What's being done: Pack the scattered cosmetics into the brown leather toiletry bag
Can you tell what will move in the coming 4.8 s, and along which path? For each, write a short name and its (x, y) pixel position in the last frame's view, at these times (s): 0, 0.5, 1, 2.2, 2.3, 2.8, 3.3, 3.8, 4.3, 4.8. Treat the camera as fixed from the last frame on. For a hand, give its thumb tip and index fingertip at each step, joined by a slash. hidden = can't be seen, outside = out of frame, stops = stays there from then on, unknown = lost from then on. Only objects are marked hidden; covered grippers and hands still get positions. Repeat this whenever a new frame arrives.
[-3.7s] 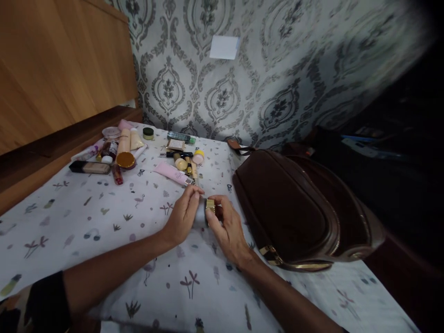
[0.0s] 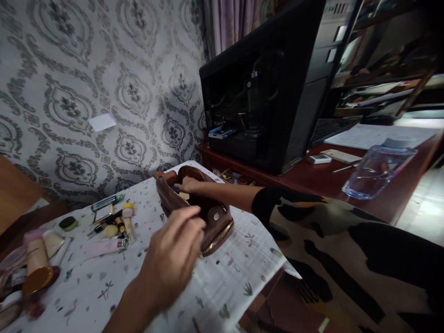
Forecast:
round pink jar: (33, 238) (33, 238) (33, 238) (33, 238) (33, 238) (33, 238) (33, 238) (33, 238) (33, 238) (34, 268)
peach cosmetic tube: (37, 256) (37, 256) (37, 256) (37, 256) (37, 256) (81, 236) stops

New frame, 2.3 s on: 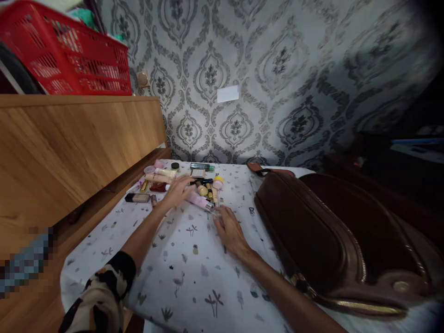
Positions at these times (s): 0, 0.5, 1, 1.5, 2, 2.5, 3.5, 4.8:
round pink jar: (160, 164) (160, 164) (160, 164) (160, 164) (160, 164) (160, 183) (171, 216) (213, 226)
peach cosmetic tube: (162, 179) (184, 181) stops
left hand: (192, 184)/(191, 184) (177, 178)/(179, 179) (170, 171)/(166, 168) (164, 163)/(160, 158) (161, 157)/(161, 160) (161, 180)/(164, 182) (173, 224)/(170, 205) (202, 205)/(210, 208)
right hand: (216, 216)/(212, 210) (215, 215)/(212, 209) (216, 214)/(212, 210) (216, 214)/(212, 211) (217, 215)/(212, 211) (216, 213)/(212, 212) (215, 214)/(210, 213) (206, 236)/(211, 212)

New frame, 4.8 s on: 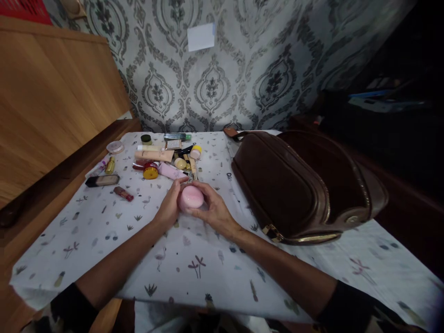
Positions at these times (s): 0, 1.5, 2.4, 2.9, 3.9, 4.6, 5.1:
round pink jar: (191, 198) (194, 205) (197, 214) (195, 214) (257, 213) (327, 216) hidden
left hand: (178, 177)/(188, 179) (199, 208)/(198, 187) (180, 189)/(186, 184) (182, 192)/(185, 184) (186, 189)/(190, 188) (192, 168)/(201, 167) (259, 139)/(268, 148)
right hand: (185, 209)/(189, 183) (204, 190)/(191, 198) (191, 202)/(191, 193) (195, 197)/(191, 193) (187, 209)/(193, 189) (196, 199)/(203, 171) (286, 189)/(290, 146)

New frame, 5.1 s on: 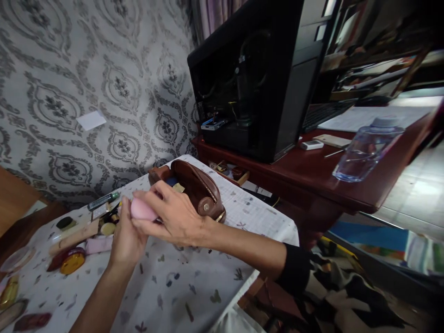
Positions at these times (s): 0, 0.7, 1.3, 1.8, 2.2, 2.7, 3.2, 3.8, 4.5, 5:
round pink jar: (143, 210) (169, 209) (164, 227) (159, 225) (165, 191) (185, 197) (185, 198) (185, 201) stops
brown leather toiletry bag: (194, 190) (194, 190) (194, 190) (194, 190) (194, 190) (186, 203) stops
left hand: (123, 195)/(146, 190) (151, 192)/(166, 189) (153, 213)/(164, 207) (157, 225)/(156, 210) (155, 223)/(163, 213) (157, 221)/(164, 211) (158, 222)/(164, 211) (155, 215)/(168, 206) (153, 206)/(167, 202) unknown
right hand: (130, 226)/(131, 195) (161, 218)/(155, 195) (156, 240)/(151, 222) (153, 220)/(147, 211) (159, 178)/(161, 188) (181, 204)/(182, 194) unknown

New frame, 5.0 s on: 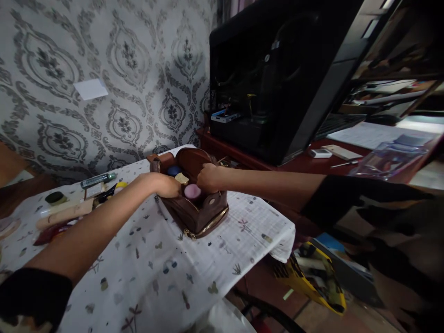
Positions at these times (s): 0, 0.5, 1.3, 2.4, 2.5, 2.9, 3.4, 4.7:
red jar with gold lid: (63, 237) (63, 237) (63, 237) hidden hidden hidden hidden (113, 268)

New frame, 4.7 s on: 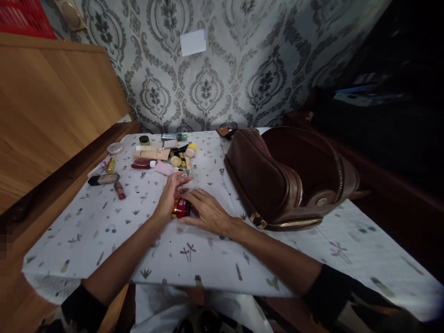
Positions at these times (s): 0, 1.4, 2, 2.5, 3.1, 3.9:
red jar with gold lid: (181, 209) (189, 198) (189, 200) (189, 202) (190, 199) (190, 204)
left hand: (172, 173)/(182, 173) (185, 187)/(186, 183) (181, 199)/(184, 194) (184, 188)/(186, 187) (185, 182)/(187, 183) (188, 184)/(187, 186)
right hand: (177, 221)/(177, 199) (182, 211)/(185, 192) (182, 220)/(186, 199) (181, 211)/(184, 194) (184, 207)/(186, 193) (182, 212)/(187, 202)

